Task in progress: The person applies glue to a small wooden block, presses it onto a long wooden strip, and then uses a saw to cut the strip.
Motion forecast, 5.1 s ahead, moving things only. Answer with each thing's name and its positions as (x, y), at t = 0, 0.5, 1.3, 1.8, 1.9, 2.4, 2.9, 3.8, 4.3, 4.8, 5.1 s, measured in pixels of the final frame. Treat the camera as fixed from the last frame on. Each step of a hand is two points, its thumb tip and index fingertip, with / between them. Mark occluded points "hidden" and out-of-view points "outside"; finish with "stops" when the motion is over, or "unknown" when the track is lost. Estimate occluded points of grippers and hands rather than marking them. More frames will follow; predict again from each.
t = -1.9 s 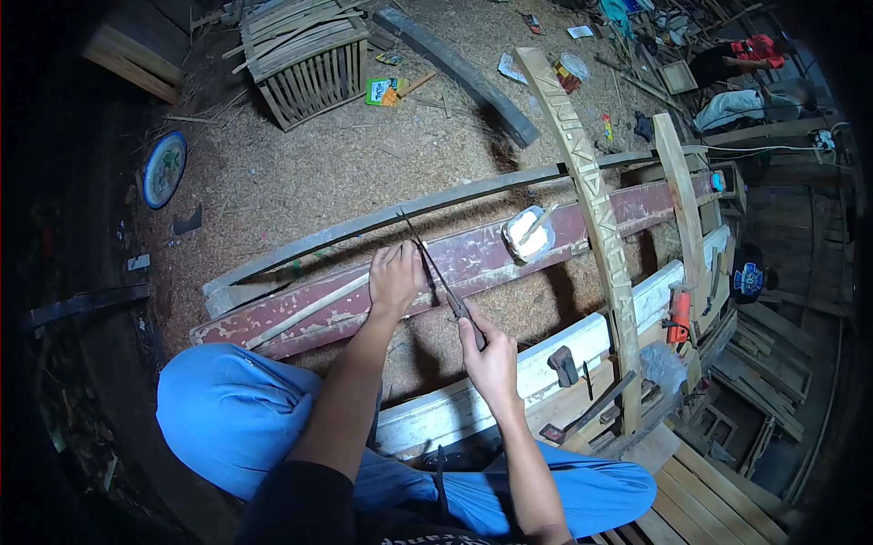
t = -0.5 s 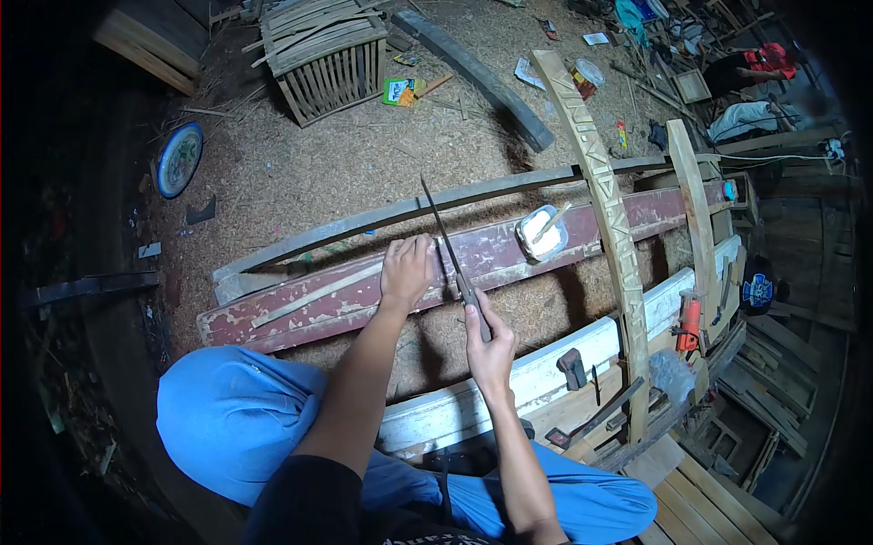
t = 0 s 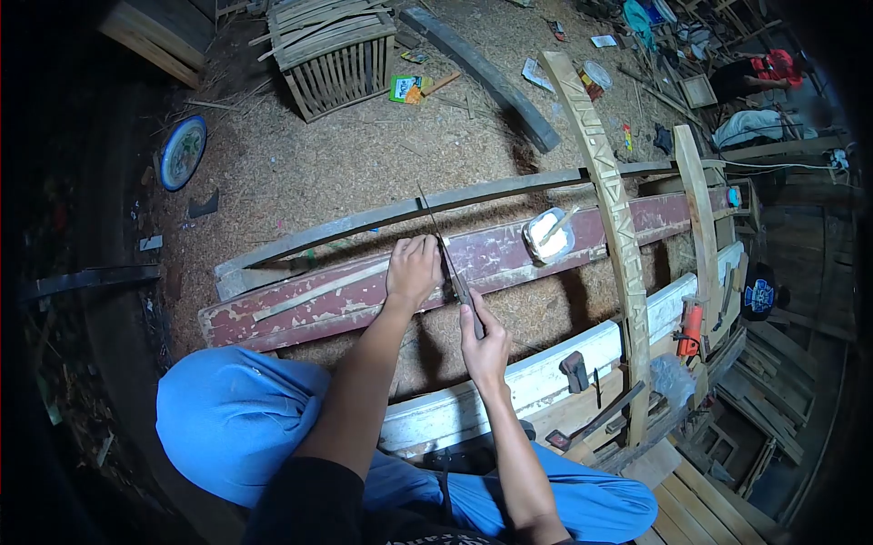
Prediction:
hand saw with dark handle: (450, 264) (448, 261) (448, 269) (456, 284) (456, 284) (460, 270) (449, 258) (449, 260) (453, 281) (464, 298) (475, 281)
right hand: (467, 303)/(475, 286) (461, 303)/(470, 285) (456, 305)/(467, 285) (466, 330)/(476, 306) (467, 330)/(476, 307) (471, 317)/(481, 295) (458, 286)/(466, 271) (456, 291)/(462, 274) (463, 321)/(471, 300) (472, 345)/(481, 326) (486, 340)/(497, 319)

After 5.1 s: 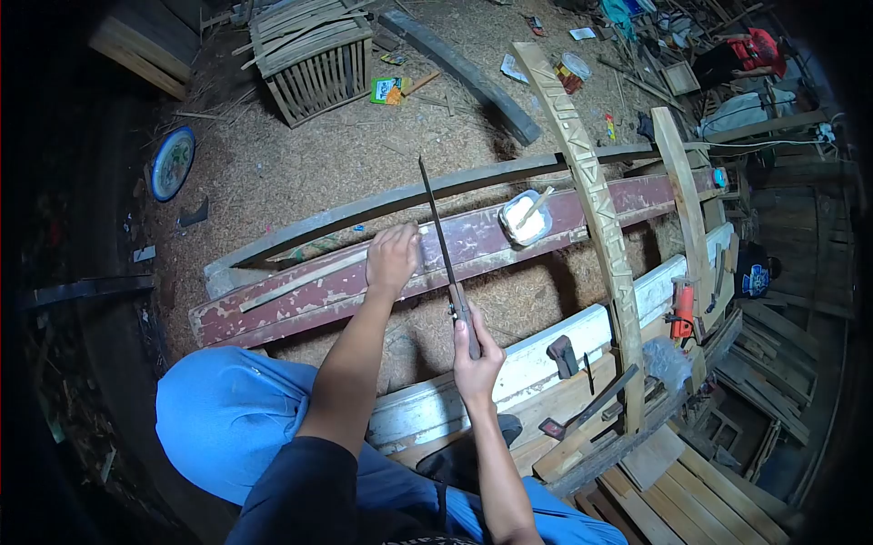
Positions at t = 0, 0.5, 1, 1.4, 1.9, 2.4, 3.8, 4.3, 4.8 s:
hand saw with dark handle: (447, 262) (432, 240) (423, 242) (425, 246) (444, 292) (433, 254) (442, 298) (429, 242) (428, 245)
right hand: (462, 320)/(473, 299) (445, 281)/(454, 266) (432, 278)/(440, 259) (431, 280)/(439, 260) (458, 339)/(466, 320) (447, 296)/(455, 280) (455, 347)/(462, 328) (443, 282)/(451, 267) (441, 287)/(448, 269)

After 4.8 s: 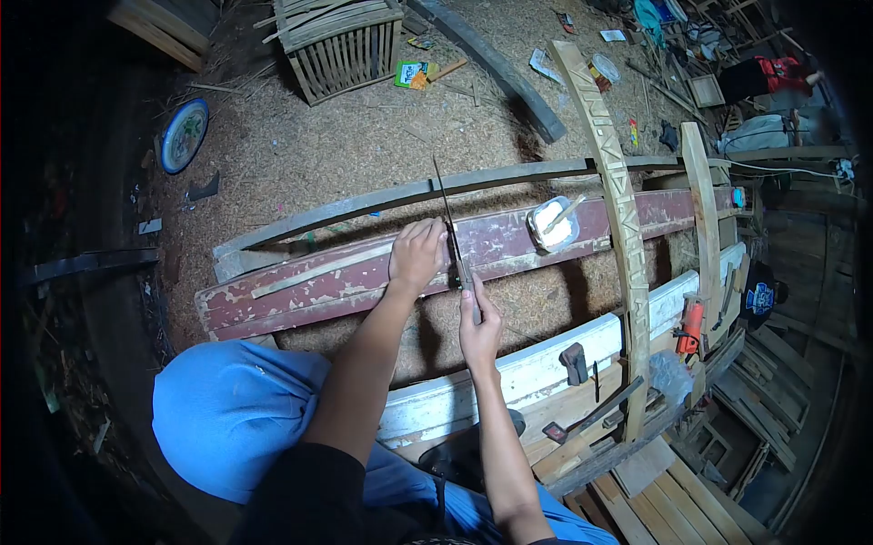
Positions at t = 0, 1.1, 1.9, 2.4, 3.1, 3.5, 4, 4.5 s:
hand saw with dark handle: (456, 245) (459, 252) (460, 251) (466, 257) (462, 244) (463, 255) (469, 265) (471, 257)
right hand: (467, 289)/(474, 271) (470, 292)/(478, 275) (469, 288)/(477, 267) (478, 297)/(485, 277) (471, 279)/(476, 261) (469, 288)/(475, 269) (481, 304)/(488, 287) (481, 293)/(486, 277)

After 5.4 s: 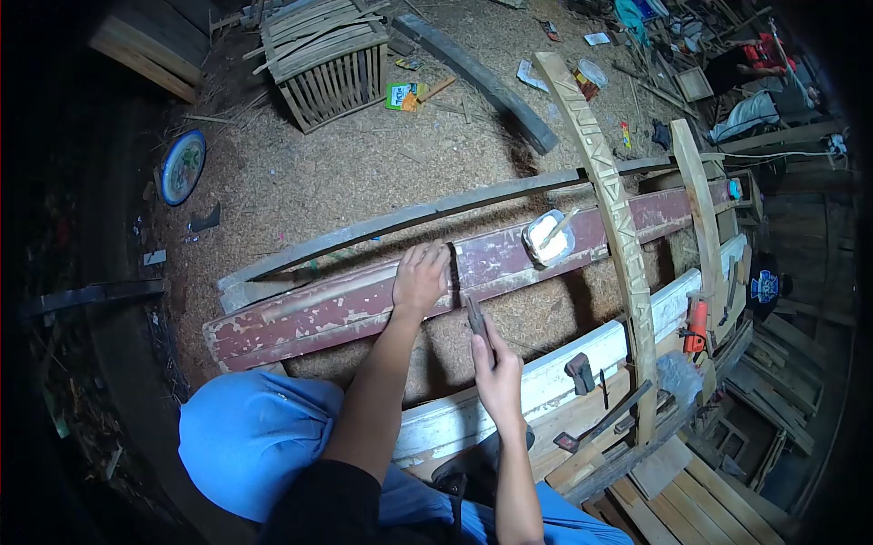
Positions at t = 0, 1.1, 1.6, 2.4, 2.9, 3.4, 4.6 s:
hand saw with dark handle: (467, 293) (476, 306) (467, 289) (474, 302) (462, 268) (468, 284) (473, 311)
right hand: (476, 333)/(484, 313) (487, 344)/(492, 331) (479, 331)/(487, 315) (488, 338)/(493, 320) (474, 303)/(479, 287) (482, 322)/(487, 305) (481, 344)/(486, 322)

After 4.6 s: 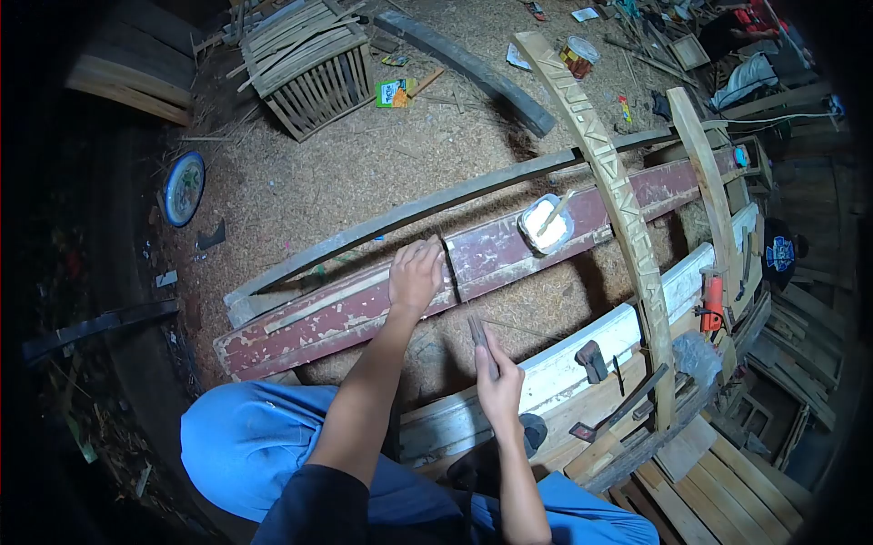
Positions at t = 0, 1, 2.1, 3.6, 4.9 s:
hand saw with dark handle: (468, 308) (468, 273) (464, 295) (458, 278) (460, 284)
right hand: (478, 341)/(482, 318) (485, 315)/(491, 297) (481, 335)/(486, 318) (474, 321)/(484, 295) (479, 326)/(487, 302)

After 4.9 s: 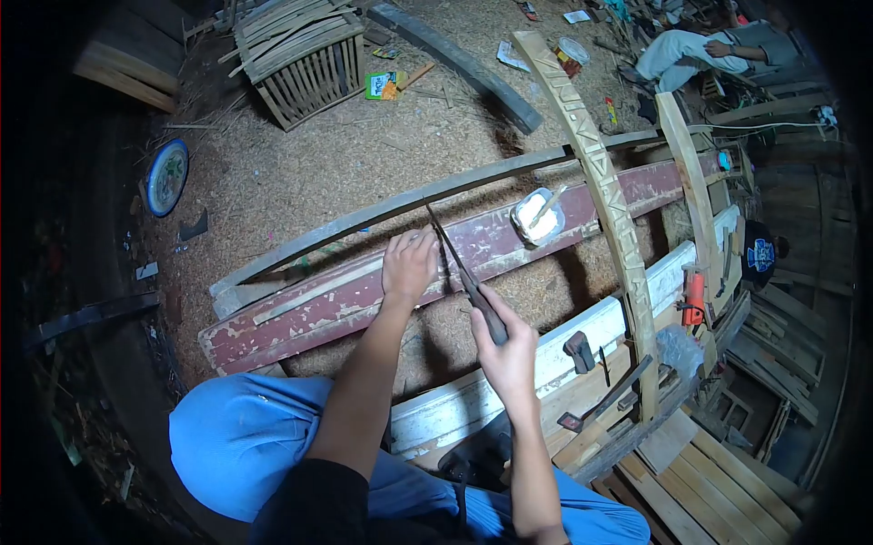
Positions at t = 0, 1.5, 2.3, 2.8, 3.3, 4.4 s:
right hand: (481, 312)/(488, 289) (485, 312)/(493, 288) (473, 303)/(480, 281) (486, 317)/(494, 292) (472, 312)/(479, 287) (486, 325)/(494, 311)

